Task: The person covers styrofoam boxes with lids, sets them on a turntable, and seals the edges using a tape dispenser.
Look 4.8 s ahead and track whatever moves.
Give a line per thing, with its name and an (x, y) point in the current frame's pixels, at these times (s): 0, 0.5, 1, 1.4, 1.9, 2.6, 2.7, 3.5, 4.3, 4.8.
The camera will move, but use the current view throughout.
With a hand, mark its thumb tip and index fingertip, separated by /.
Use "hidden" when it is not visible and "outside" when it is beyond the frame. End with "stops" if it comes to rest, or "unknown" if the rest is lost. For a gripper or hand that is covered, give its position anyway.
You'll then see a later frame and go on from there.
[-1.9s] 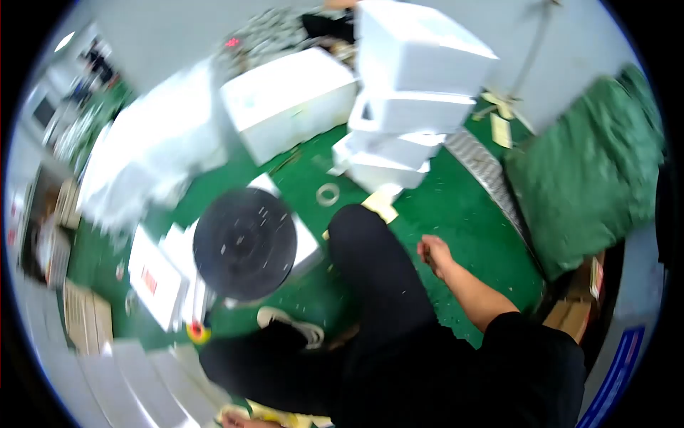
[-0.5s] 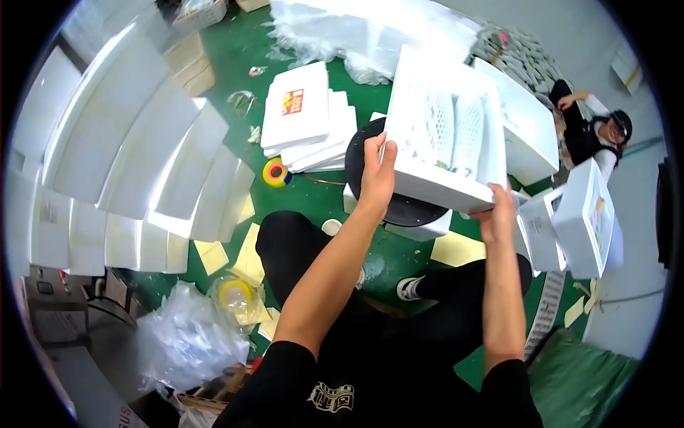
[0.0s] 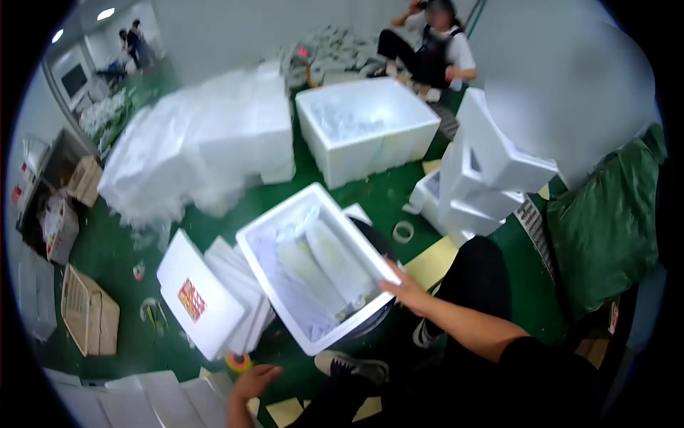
white styrofoam box: (318, 267) (322, 265) (322, 265) (322, 265) (322, 265) (322, 265) (322, 265) (322, 265) (345, 261) (348, 272)
white styrofoam lid with red label: (199, 294) (199, 294) (199, 294) (199, 294) (199, 294) (269, 260) (302, 262) (287, 274) (304, 260) (307, 256)
blue and orange tape dispenser with yellow tape: (238, 361) (236, 359) (257, 410) outside (446, 356) (441, 316) (443, 312) (447, 249) (410, 219) (372, 201)
left hand: (273, 369)/(277, 368) (259, 358)/(239, 358) (278, 421)/(270, 422) outside (283, 386)/(265, 379) (330, 321)/(325, 284) (365, 320)/(356, 284) (295, 284)/(256, 279) (346, 248)/(333, 220) (347, 253)/(340, 224)
right hand: (379, 287)/(383, 262) (420, 305)/(421, 282) (420, 386)/(410, 367) outside/(409, 389) (459, 351)/(435, 361) (454, 315)/(433, 322) (455, 311)/(434, 317) (461, 251)/(436, 249) (422, 218)/(407, 214) (382, 194)/(362, 186)

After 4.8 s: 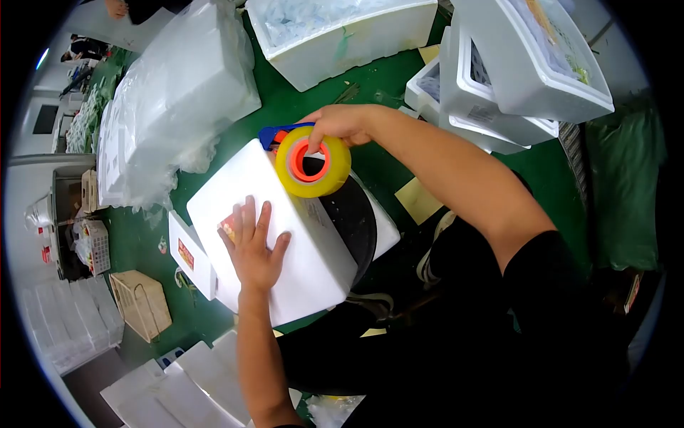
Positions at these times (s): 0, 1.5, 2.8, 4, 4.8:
white styrofoam box: (313, 230) (344, 243) (303, 209) (311, 229) (306, 233)
white styrofoam lid with red label: (260, 230) (312, 251) (263, 189) (300, 240) (298, 241)
blue and orange tape dispenser with yellow tape: (309, 158) (455, 329) (393, 331) (351, 153) (366, 152)
black round turntable: (351, 219) (367, 199) (340, 256) hidden hidden
left hand: (285, 236)/(268, 205) (347, 220)/(316, 194) (269, 160)/(260, 173) (219, 245)/(199, 237) (242, 172)/(221, 156)
right hand: (312, 152)/(294, 138) (464, 327)/(457, 296) (397, 333)/(386, 307) (367, 152)/(342, 148) (383, 153)/(364, 144)

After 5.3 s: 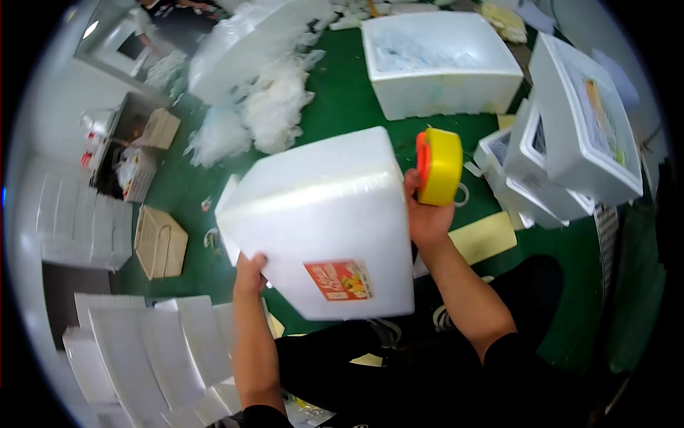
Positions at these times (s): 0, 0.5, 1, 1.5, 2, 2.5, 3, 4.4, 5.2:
white styrofoam box: (321, 193) (301, 205) (371, 221) (364, 217) (376, 232) (370, 228) (325, 227) (316, 240) (310, 262)
white styrofoam lid with red label: (326, 257) (305, 264) (372, 264) (367, 267) (371, 282) (372, 275) hidden hidden (266, 250)
blue and orange tape dispenser with yellow tape: (438, 167) (392, 156) (412, 193) (429, 248) (444, 236) (418, 231) (440, 331) (438, 324) (378, 214)
black round turntable: hidden (362, 272) (362, 272) (362, 272) (362, 272) (362, 272) (376, 250) (421, 242) (464, 237)
left hand: (270, 255)/(269, 227) (266, 284)/(256, 250) (360, 268)/(364, 187) (363, 218)/(349, 170) (374, 251)/(357, 190) (370, 258)/(356, 195) (225, 178)/(216, 174) (199, 205)/(209, 189) (269, 253)/(292, 241)
right hand: (442, 177)/(422, 165) (412, 159)/(395, 152) (423, 187)/(409, 168) (439, 247)/(413, 220) (457, 228)/(437, 209) (425, 225)/(407, 212) (453, 334)/(447, 294) (455, 308)/(425, 295) (398, 209)/(378, 200)

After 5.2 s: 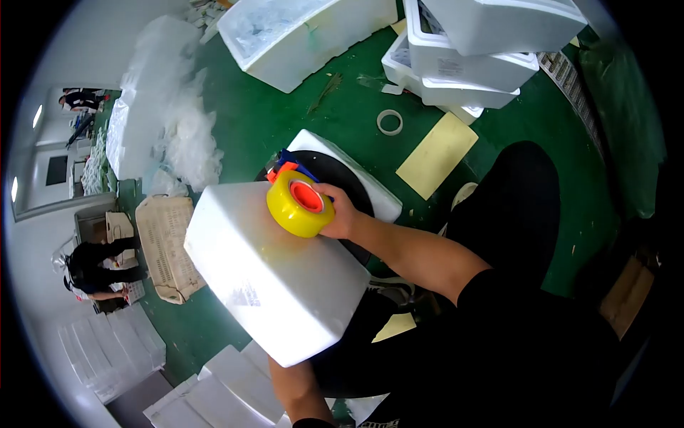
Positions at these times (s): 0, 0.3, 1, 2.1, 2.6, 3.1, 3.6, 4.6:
white styrofoam box: (276, 273) (275, 264) (293, 214) (252, 227) (252, 224) (246, 231) (243, 239) (274, 256)
white styrofoam lid with red label: (230, 287) (252, 281) (319, 262) hidden hidden hidden hidden hidden
blue and orange tape dispenser with yellow tape: (298, 198) (297, 180) (462, 223) (372, 295) (457, 234) (372, 288) (357, 314) (284, 183)
black round turntable: (342, 190) (342, 190) (362, 280) (341, 214) (333, 229) (332, 214) (306, 221) (306, 221)
left hand: (233, 288)/(248, 264) (216, 298)/(201, 255) (223, 212)/(209, 226) (196, 159)/(200, 172) (195, 156)/(202, 169) (187, 157)/(196, 169) (178, 171)/(191, 186) (245, 266)/(232, 246)
right hand: (315, 181)/(291, 184) (294, 164)/(284, 160) (473, 221)/(452, 191) (385, 299)/(367, 263) (474, 230)/(454, 204) (380, 287)/(357, 261) (353, 309)/(334, 305) (292, 197)/(274, 184)

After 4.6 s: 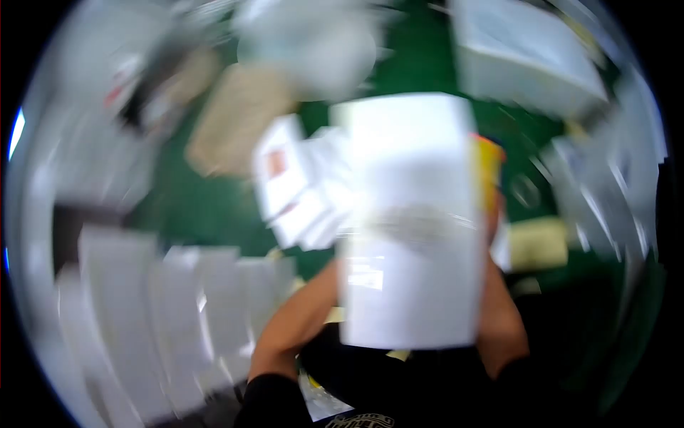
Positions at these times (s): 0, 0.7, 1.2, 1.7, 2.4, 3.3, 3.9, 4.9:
white styrofoam box: (409, 219) (240, 377) hidden (69, 323) (76, 352) hidden hidden hidden
white styrofoam lid with red label: hidden (211, 410) hidden (51, 336) (47, 344) hidden hidden hidden
blue and orange tape dispenser with yellow tape: (488, 171) (199, 268) (405, 252) (495, 237) (474, 261) (480, 353) hidden (525, 201)
white styrofoam box: hidden (658, 181) (658, 181) (658, 181) (658, 181) (658, 181) hidden (439, 199)
left hand: (392, 205)/(380, 174) (283, 426)/(286, 394) unknown
right hand: (489, 189)/(473, 163) (244, 301)/(214, 263) (445, 270)/(417, 240) (519, 242)/(502, 229) (498, 270)/(480, 248) (487, 365)/(509, 309) unknown

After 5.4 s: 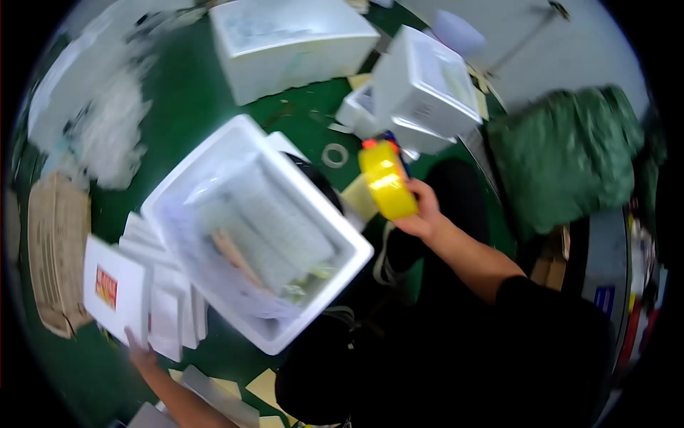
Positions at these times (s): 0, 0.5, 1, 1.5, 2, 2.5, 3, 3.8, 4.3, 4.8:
blue and orange tape dispenser with yellow tape: (387, 177) (398, 159) (395, 156) (346, 173) (327, 115) (313, 131) (454, 234) (432, 273) (407, 281) (444, 189)
black round turntable: (318, 182) (318, 182) (318, 182) (318, 182) (318, 182) (318, 182) (334, 248) (366, 217) (328, 235) (368, 229)
white styrofoam box: (256, 230) (256, 230) (256, 230) (230, 227) (263, 245) (265, 246) (248, 238) (263, 229) (233, 209) (262, 199)
white styrofoam lid with red label: (115, 289) (188, 220) (235, 243) (233, 238) (264, 203) (261, 202) (240, 234) (264, 202) (215, 179) (305, 196)
left hand: (124, 328)/(133, 326) (214, 337)/(182, 326) (262, 321)/(215, 310) (240, 275)/(188, 264) (298, 206)/(274, 164) (296, 204)/(273, 162) (234, 175)/(213, 211) (340, 160)/(307, 138) (274, 122)/(239, 129) (368, 225)/(375, 178)
right hand: (407, 182)/(380, 174) (415, 165)/(391, 156) (411, 161)/(390, 149) (361, 176)/(339, 167) (341, 112)/(318, 101) (321, 124)/(300, 121) (464, 233)/(438, 205) (442, 274)/(416, 245) (414, 278)/(386, 252) (461, 185)/(429, 176)

